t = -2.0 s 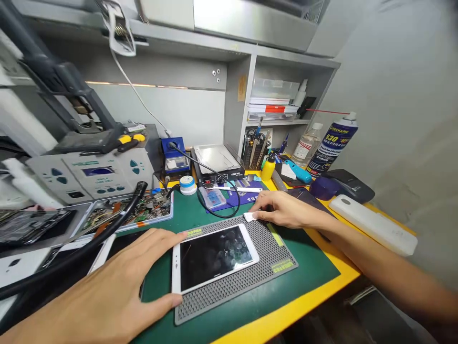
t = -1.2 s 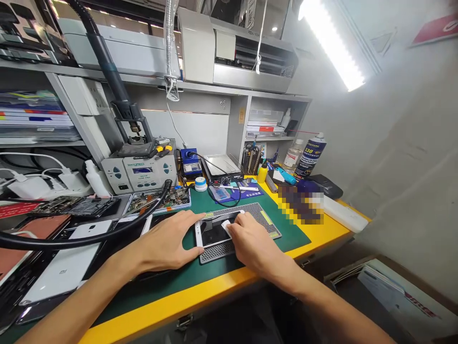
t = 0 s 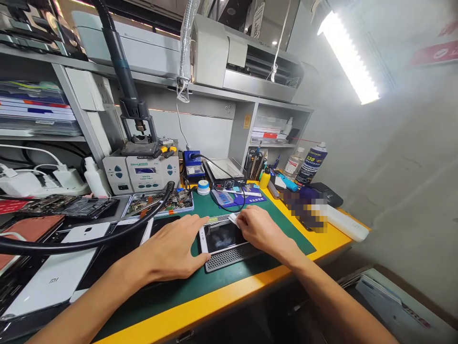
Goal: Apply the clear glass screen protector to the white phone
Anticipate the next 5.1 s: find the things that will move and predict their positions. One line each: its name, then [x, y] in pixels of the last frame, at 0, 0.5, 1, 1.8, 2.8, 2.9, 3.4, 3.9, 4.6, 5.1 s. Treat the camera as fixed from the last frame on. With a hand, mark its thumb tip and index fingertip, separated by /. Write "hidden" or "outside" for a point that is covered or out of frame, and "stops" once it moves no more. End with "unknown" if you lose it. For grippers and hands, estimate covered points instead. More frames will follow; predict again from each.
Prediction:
white smartphone: [225, 236] [229, 235] [234, 220] [240, 190] [220, 195] [220, 194] [219, 196] [221, 198] [231, 211] [232, 212]
small white cleaning wipe: [234, 219] [247, 214] [237, 209] [248, 185] [237, 192] [238, 193] [238, 199] [239, 200] [249, 186] [248, 193]
left hand: [207, 252]/[210, 218] [208, 254]/[210, 218] [208, 232]/[226, 200] [241, 186]/[247, 186] [226, 186]/[227, 189] [226, 186]/[227, 188] [223, 186]/[224, 186] [224, 187]/[223, 182] [236, 197]/[237, 191] [239, 196]/[244, 195]
right hand: [241, 218]/[243, 228] [249, 212]/[251, 220] [241, 212]/[238, 212] [247, 186]/[249, 186] [238, 195]/[238, 198] [238, 196]/[238, 199] [237, 200]/[241, 202] [239, 202]/[245, 204] [249, 189]/[253, 189] [248, 194]/[250, 195]

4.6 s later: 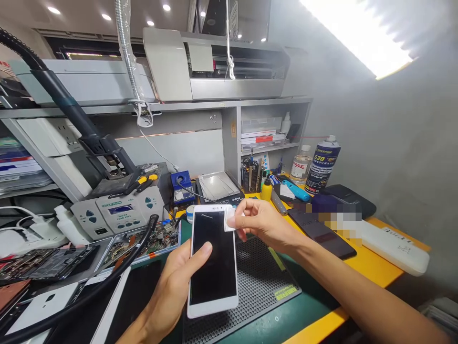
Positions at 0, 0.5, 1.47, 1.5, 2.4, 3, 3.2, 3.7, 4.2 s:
white smartphone: [213, 257] [212, 260] [214, 264] [214, 264] [216, 268] [216, 268] [217, 268] [217, 266] [221, 277]
small white cleaning wipe: [230, 221] [230, 231] [230, 232] [228, 235] [233, 230] stops
left hand: [212, 242]/[220, 226] [214, 242]/[226, 234] [217, 245]/[224, 231] [217, 245]/[224, 231] [220, 246]/[229, 237] [219, 248]/[229, 235] [220, 249]/[229, 235] [218, 247]/[227, 232] [224, 254]/[238, 245]
right hand: [228, 228]/[238, 222] [228, 236]/[235, 231] [225, 241]/[227, 230] [225, 243]/[227, 231] [228, 237]/[230, 230] [228, 240]/[232, 230] [227, 242]/[232, 229] [226, 235]/[232, 231] [225, 237]/[231, 238]

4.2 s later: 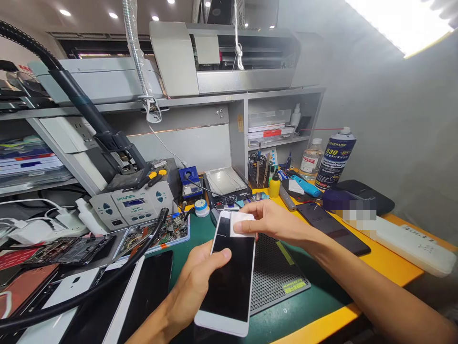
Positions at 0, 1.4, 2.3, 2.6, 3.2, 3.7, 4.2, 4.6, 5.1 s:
white smartphone: [230, 269] [225, 268] [228, 261] [238, 271] [213, 244] [214, 245] [204, 234] [200, 233] [191, 230]
small white cleaning wipe: [242, 225] [247, 212] [250, 212] [240, 215] [234, 223] [235, 216] [225, 257] [224, 260] [207, 262]
left hand: [233, 246]/[246, 239] [228, 245]/[238, 246] [238, 258]/[241, 246] [249, 272]/[249, 260] [218, 236]/[221, 230] [221, 234]/[227, 225] [207, 225]/[208, 225] [196, 218]/[215, 219] [167, 214]/[198, 205]
right hand: [234, 230]/[239, 232] [239, 211]/[247, 235] [239, 213]/[249, 229] [232, 214]/[247, 234] [224, 226]/[246, 247] [228, 215]/[244, 233] [218, 267]/[234, 293] [213, 276]/[227, 282] [195, 267]/[204, 267]

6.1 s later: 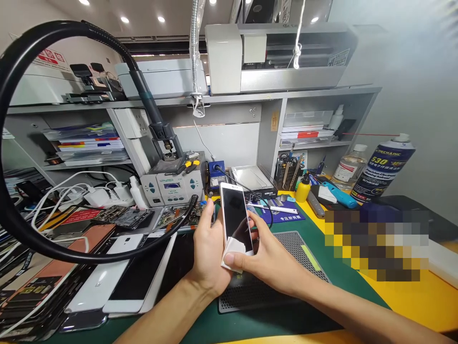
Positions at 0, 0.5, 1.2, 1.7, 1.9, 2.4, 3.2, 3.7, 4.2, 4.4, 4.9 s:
white smartphone: [236, 223] [253, 238] [261, 251] [257, 249] [252, 244] [249, 242] [238, 227] [228, 218] stops
small white cleaning wipe: [234, 253] [247, 226] [263, 204] [269, 204] [273, 204] [275, 204] [261, 220] [253, 238] [253, 251] [252, 251] [240, 256]
left hand: [214, 200]/[249, 201] [233, 207]/[265, 211] [249, 220]/[268, 220] [247, 216]/[275, 238] [245, 214]/[273, 229] [241, 211]/[266, 220] [230, 201]/[251, 197] [217, 195]/[239, 192] [213, 194]/[237, 191] [211, 194]/[235, 191] [209, 197]/[234, 192]
right hand: [226, 260]/[239, 213] [239, 227]/[249, 205] [259, 196]/[259, 206] [265, 194]/[266, 217] [269, 193]/[263, 215] [270, 195]/[260, 215] [254, 213]/[252, 233] [243, 233]/[254, 265] [244, 255]/[249, 272] [242, 259]/[248, 268] [230, 265]/[233, 255]

